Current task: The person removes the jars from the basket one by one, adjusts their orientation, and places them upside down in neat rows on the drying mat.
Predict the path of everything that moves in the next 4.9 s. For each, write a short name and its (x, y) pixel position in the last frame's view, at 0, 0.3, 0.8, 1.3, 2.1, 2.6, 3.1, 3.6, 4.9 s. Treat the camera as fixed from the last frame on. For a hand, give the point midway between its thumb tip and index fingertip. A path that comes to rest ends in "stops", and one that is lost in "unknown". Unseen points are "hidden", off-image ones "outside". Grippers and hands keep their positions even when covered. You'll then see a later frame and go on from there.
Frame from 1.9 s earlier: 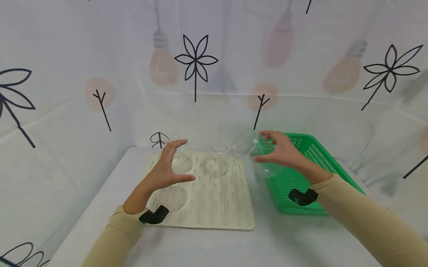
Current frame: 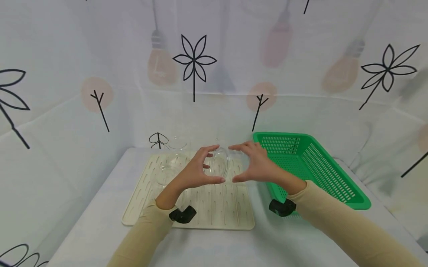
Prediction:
clear plastic jar: (231, 165) (231, 166) (232, 164) (232, 161) (232, 154) (233, 152) (234, 151) (232, 149) (224, 169)
left hand: (228, 163) (226, 165) (224, 163) (221, 160) (218, 155) (220, 162) (221, 166) (213, 159) (162, 174)
right hand: (236, 165) (236, 166) (246, 156) (253, 161) (245, 167) (250, 157) (248, 153) (246, 151) (236, 167)

